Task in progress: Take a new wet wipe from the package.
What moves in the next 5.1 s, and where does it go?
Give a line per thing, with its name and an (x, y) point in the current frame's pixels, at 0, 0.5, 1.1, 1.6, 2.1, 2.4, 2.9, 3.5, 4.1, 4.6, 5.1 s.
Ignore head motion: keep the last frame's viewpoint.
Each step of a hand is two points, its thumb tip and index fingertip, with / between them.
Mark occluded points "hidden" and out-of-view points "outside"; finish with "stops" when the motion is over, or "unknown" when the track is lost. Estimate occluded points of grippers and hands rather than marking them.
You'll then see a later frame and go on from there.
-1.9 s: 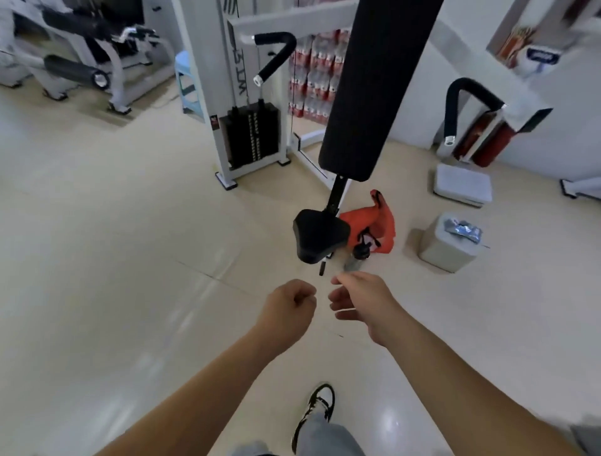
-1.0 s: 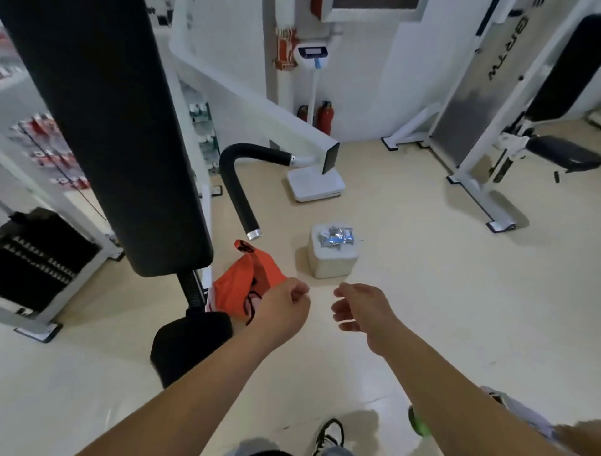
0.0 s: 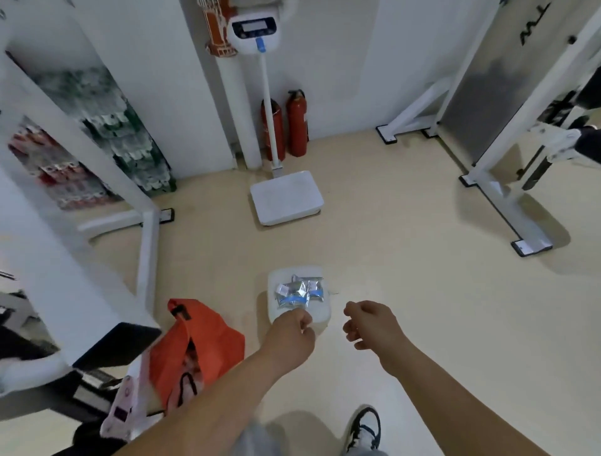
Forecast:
left hand: (306, 327)/(311, 321) (294, 301)/(296, 296) (295, 293)/(292, 294) (297, 290)/(298, 292) (300, 285)/(301, 291) (300, 287)/(304, 288) (300, 281)/(300, 285) (300, 284)/(300, 277) (294, 273)/(292, 276) (295, 279)/(293, 282) (299, 279)/(297, 281)
right hand: (350, 309)/(348, 320) (315, 290)/(315, 297) (303, 286)/(305, 285) (308, 283)/(309, 285) (312, 280)/(314, 286) (310, 280)/(304, 284) (313, 275)/(308, 281) (312, 274)/(308, 276) (308, 281)/(309, 285) (311, 278)/(313, 267) (312, 284)/(308, 283)

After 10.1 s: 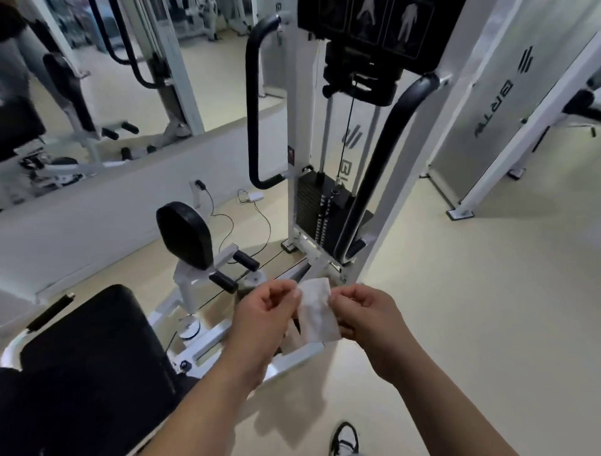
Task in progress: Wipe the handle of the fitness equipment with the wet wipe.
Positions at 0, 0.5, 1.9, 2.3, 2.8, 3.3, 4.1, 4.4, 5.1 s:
white wet wipe: (316, 311) (322, 208) (270, 73) (272, 95) (264, 98) (271, 104) (273, 109) (266, 106) (267, 98)
left hand: (296, 290)/(296, 284) (301, 199)/(302, 196) (262, 114)/(257, 108) (259, 91)/(266, 93) (276, 98)/(276, 97) (280, 98)/(277, 98) (270, 94)/(267, 98) (269, 103)/(263, 98) (270, 95)/(267, 96)
right hand: (331, 301)/(326, 306) (326, 194)/(331, 199) (276, 63)/(277, 71) (269, 66)/(274, 73) (271, 89)/(273, 95) (278, 93)/(279, 100) (272, 93)/(272, 94) (271, 95)/(273, 100) (276, 91)/(275, 89)

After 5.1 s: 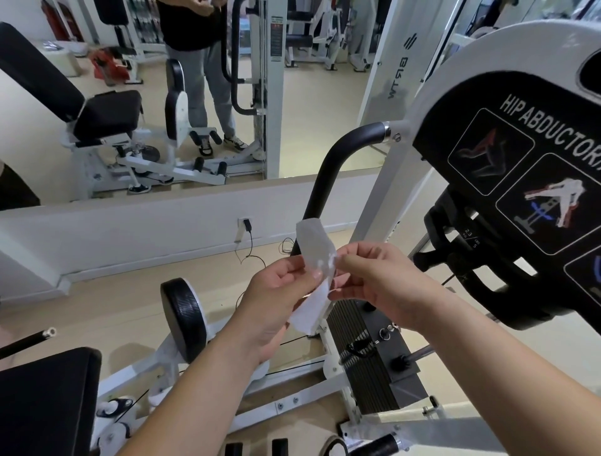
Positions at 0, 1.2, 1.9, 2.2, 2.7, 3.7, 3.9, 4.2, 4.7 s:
white wet wipe: (315, 273) (320, 269) (327, 277) (326, 271) (343, 265) (338, 237) (341, 234) (340, 228) (318, 220)
left hand: (321, 271)/(320, 260) (298, 259)/(298, 264) (321, 261)/(323, 264) (318, 255)/(313, 256) (328, 257)/(336, 254) (322, 219)/(335, 221) (343, 208)/(345, 218) (346, 221)/(344, 224) (317, 171)/(318, 186)
right hand: (334, 266)/(332, 272) (332, 251)/(328, 257) (337, 258)/(335, 260) (329, 244)/(322, 259) (347, 241)/(361, 235) (343, 232)/(343, 228) (355, 228)/(349, 236) (367, 227)/(379, 241) (378, 182)/(363, 183)

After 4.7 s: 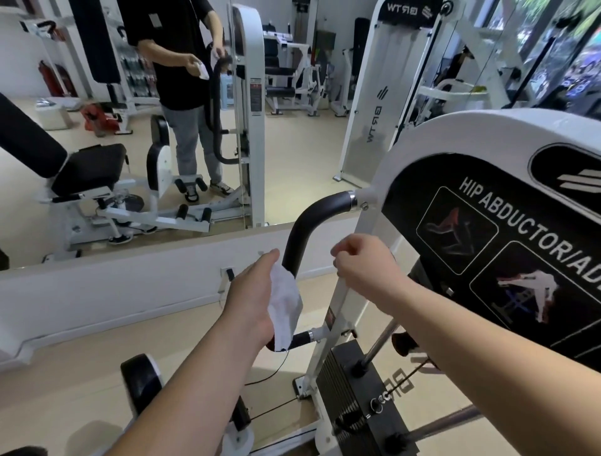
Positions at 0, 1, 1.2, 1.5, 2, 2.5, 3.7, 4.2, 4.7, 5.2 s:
white wet wipe: (284, 303) (337, 204) (339, 202) (332, 206) (342, 194) (344, 193) (342, 193) (315, 219) (349, 192) (346, 197)
left hand: (280, 249)/(284, 263) (345, 213)/(346, 193) (350, 205)/(340, 190) (338, 197)/(332, 223) (341, 190)/(332, 210) (343, 195)/(331, 202) (340, 189)/(332, 207) (339, 201)/(338, 217) (346, 192)/(338, 203) (338, 208)/(338, 198)
right hand: (346, 258)/(331, 258) (366, 202)/(364, 189) (365, 199)/(365, 187) (350, 202)/(368, 192) (354, 202)/(366, 190) (354, 206)/(364, 190) (371, 195)/(378, 194) stops

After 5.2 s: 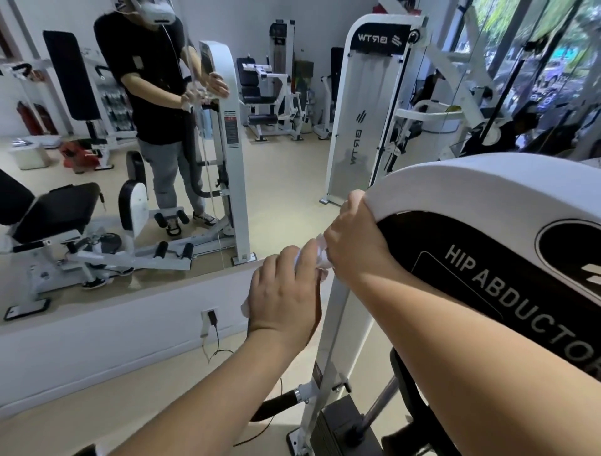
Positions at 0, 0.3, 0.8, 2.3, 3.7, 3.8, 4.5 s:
white wet wipe: (315, 254) (309, 264) (310, 260) (312, 256) (293, 289) (293, 289) (305, 236)
left hand: (305, 269)/(306, 253) (308, 233)/(310, 261) (308, 275)/(305, 263) (307, 274)/(302, 267) (308, 242)/(301, 270) (314, 256)/(302, 275) (305, 238)/(304, 253)

